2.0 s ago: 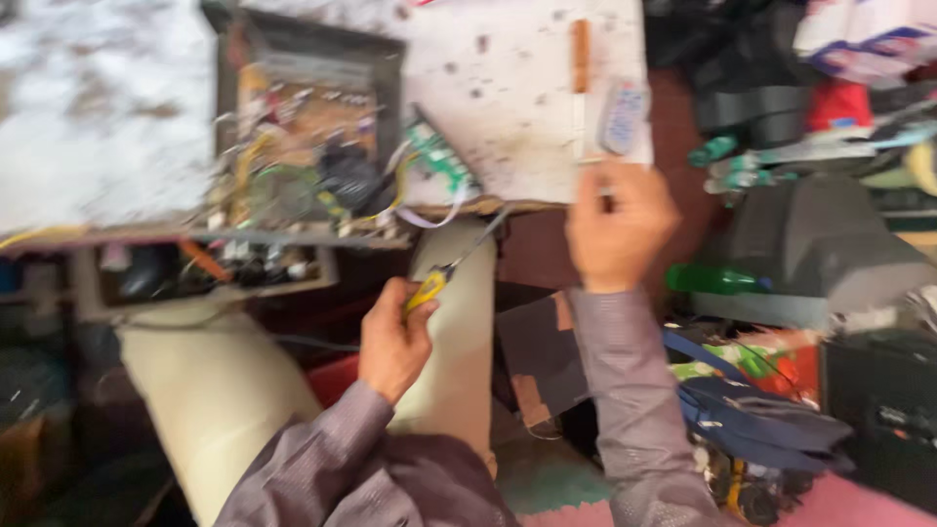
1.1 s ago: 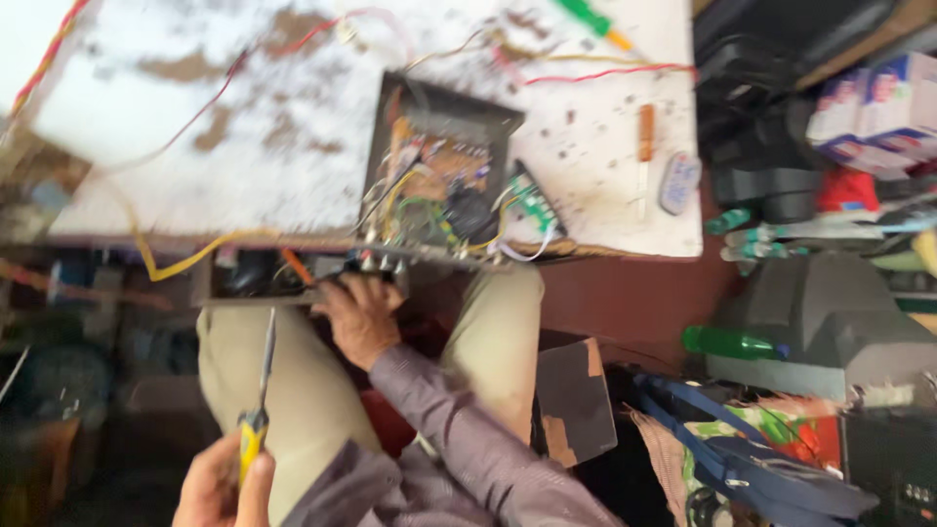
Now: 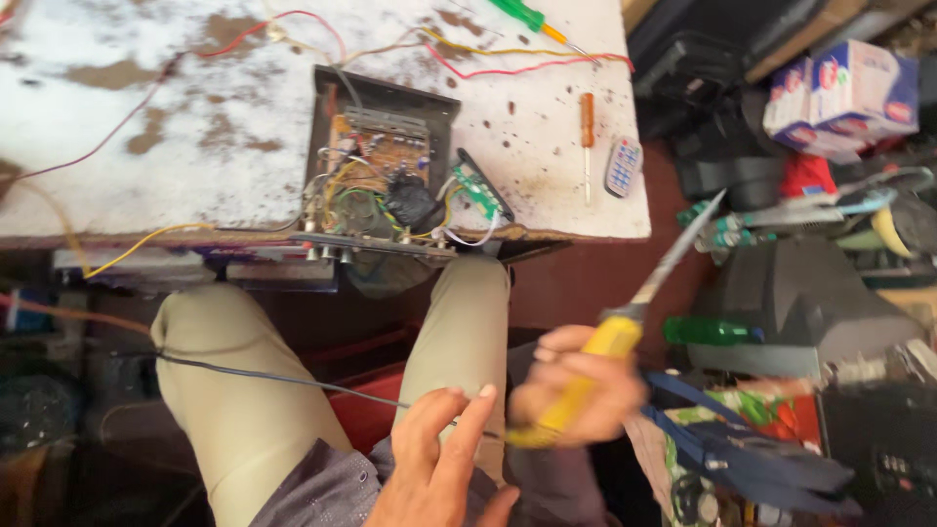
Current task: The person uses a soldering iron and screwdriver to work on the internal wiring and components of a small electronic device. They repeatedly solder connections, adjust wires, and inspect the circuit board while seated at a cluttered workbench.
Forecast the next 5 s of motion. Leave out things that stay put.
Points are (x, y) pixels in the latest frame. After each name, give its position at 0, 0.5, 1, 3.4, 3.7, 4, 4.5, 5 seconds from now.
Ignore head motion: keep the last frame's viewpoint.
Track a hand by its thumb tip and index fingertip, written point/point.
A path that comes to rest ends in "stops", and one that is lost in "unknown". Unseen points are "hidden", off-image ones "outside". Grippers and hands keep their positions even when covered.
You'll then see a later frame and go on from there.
yellow soldering iron: (621, 331) hidden hidden hidden hidden (369, 323) (559, 307) (649, 359)
small round flux tin: hidden hidden hidden hidden hidden hidden (362, 354) (569, 266)
left hand: (486, 491)/(477, 398) (109, 464)/(114, 444) outside outside outside outside (366, 390)/(331, 328) (576, 296)/(571, 239)
right hand: (563, 365)/(579, 366) (592, 301)/(581, 297) (523, 344)/(510, 338) unknown

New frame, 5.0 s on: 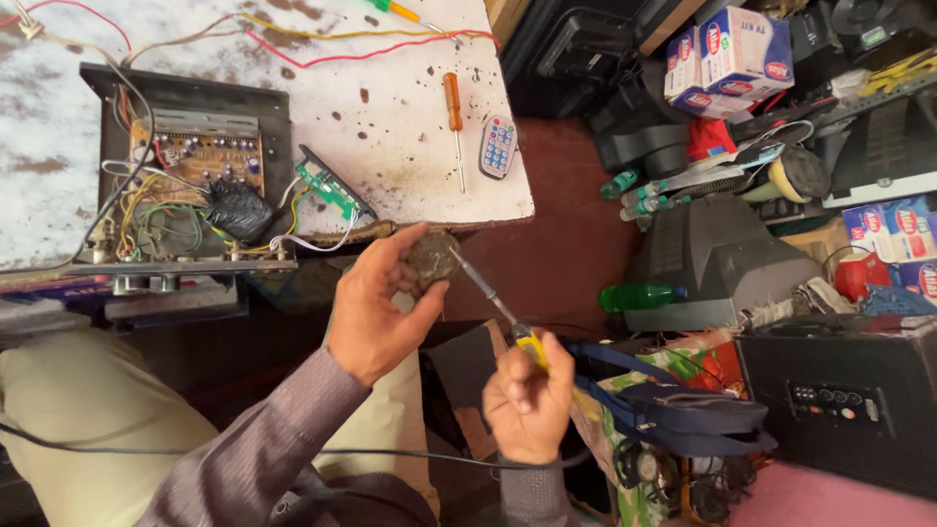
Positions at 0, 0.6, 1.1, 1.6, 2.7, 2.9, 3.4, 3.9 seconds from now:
yellow soldering iron: (527, 341) (526, 309) (556, 311) (551, 299) hidden hidden hidden hidden
small round flux tin: (430, 258) (450, 233) (454, 224) (444, 197) (436, 178) stops
left hand: (439, 288)/(422, 228) (455, 260)/(439, 210) (465, 249)/(444, 199) (458, 218)/(425, 186) (130, 349)/(115, 336) (56, 337)/(40, 325) (111, 451)/(140, 408) (88, 477)/(107, 424)
right hand: (555, 336)/(531, 334) (540, 318)/(532, 307) (585, 316)/(569, 307) (576, 297)/(556, 294) unknown

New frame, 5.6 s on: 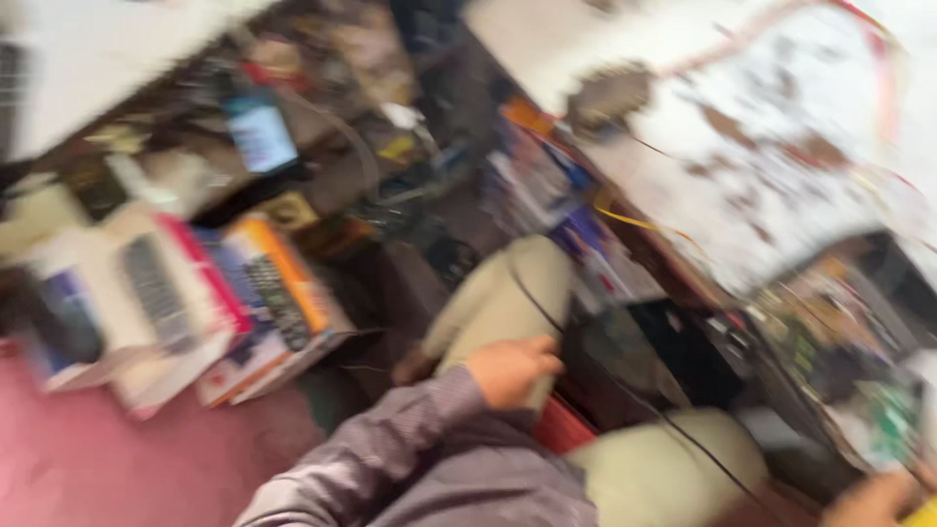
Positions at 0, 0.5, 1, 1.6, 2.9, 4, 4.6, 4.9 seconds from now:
yellow soldering iron: hidden hidden (911, 506) outside (923, 521) outside outside outside
green circuit module with black faceplate: (893, 422) (893, 422) (893, 422) (873, 440) (876, 428) (887, 417) stops
left hand: (530, 380)/(559, 371) (447, 308)/(461, 291) (363, 228)/(368, 208) (521, 348)/(542, 338) (679, 319)/(685, 339) (695, 335)/(690, 343) (715, 309)/(720, 306) (744, 308)/(770, 319)

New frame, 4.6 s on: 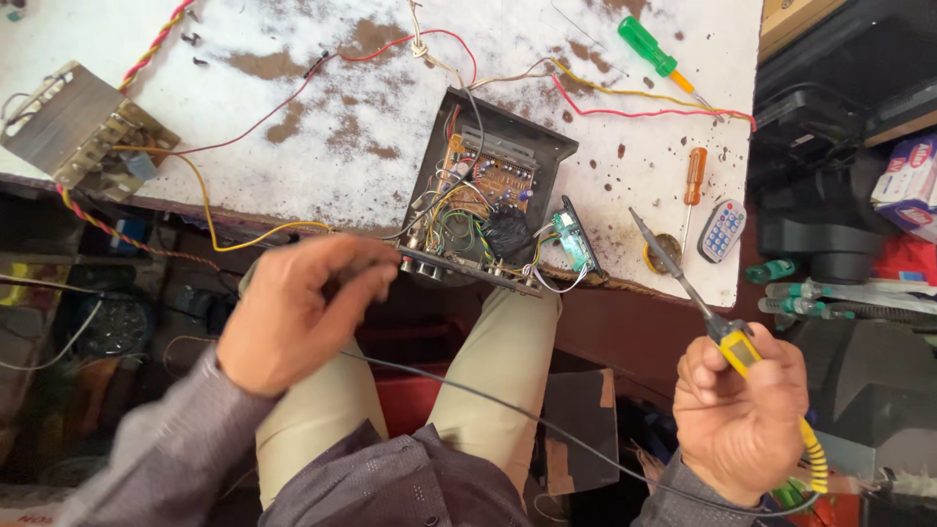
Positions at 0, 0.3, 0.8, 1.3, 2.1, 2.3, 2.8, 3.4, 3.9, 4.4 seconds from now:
yellow soldering iron: (733, 344) (674, 349) (644, 343) (562, 303) (541, 289) (536, 285) (532, 281) (527, 282) (525, 286) (534, 293)
left hand: (381, 278)/(388, 268) (413, 248)/(439, 239) (414, 260)/(438, 238) (417, 260)/(433, 236) (415, 261)/(432, 235) (416, 261)/(434, 235) (422, 245)/(435, 235) (422, 234)/(435, 237) stops
right hand: (770, 366)/(754, 346) (702, 364)/(688, 351) (672, 353)/(669, 334) (584, 304)/(577, 293) (558, 291)/(558, 278) (551, 286)/(549, 271) (547, 282)/(548, 269) (541, 282)/(538, 270) (536, 286)/(536, 278) (551, 289)/(551, 280)

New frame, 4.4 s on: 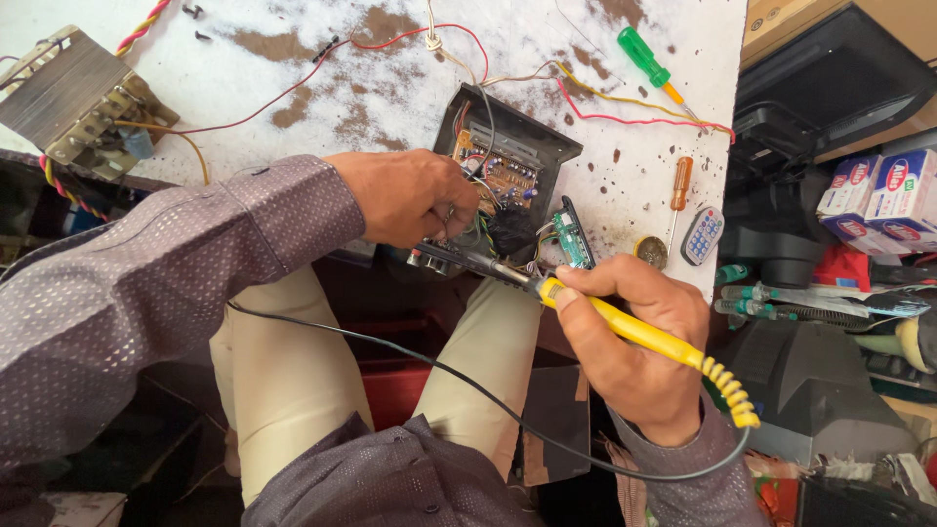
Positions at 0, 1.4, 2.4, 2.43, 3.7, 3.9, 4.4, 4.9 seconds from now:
yellow soldering iron: (552, 291) (533, 289) (551, 301) (563, 305) (574, 314) (574, 313) (559, 304) (554, 304)
right hand: (569, 289)/(568, 280) (543, 292)/(544, 287) (567, 300)/(565, 293) (582, 303)/(579, 293) (595, 314)/(587, 305) (594, 314)/(587, 305) (579, 306)/(572, 295) (569, 307)/(568, 294)

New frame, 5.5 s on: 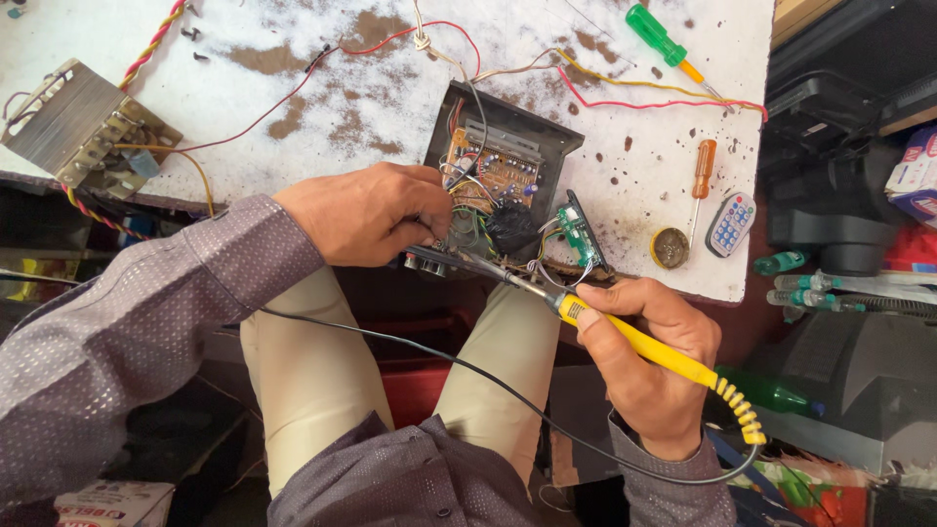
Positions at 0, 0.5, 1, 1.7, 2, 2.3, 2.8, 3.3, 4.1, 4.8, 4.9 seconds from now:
yellow soldering iron: (572, 309) (574, 307) (585, 306) (582, 306) (562, 303) (558, 301) (544, 301) (539, 299) (585, 307) (598, 310) (600, 312)
left hand: (423, 240)/(432, 234) (434, 233)/(454, 235) (431, 224)/(439, 227) (436, 228)/(443, 229) (437, 230)/(443, 228) (433, 230)/(441, 229) (437, 232)/(445, 229) stops
right hand: (590, 313)/(587, 295) (593, 310)/(589, 295) (605, 311)/(601, 294) (599, 310)/(598, 293) (581, 307)/(581, 293) (575, 305)/(576, 291) (559, 302)/(564, 294) (552, 298)/(556, 294) (606, 309)/(602, 297) (621, 314)/(618, 299) (624, 319)/(621, 304)

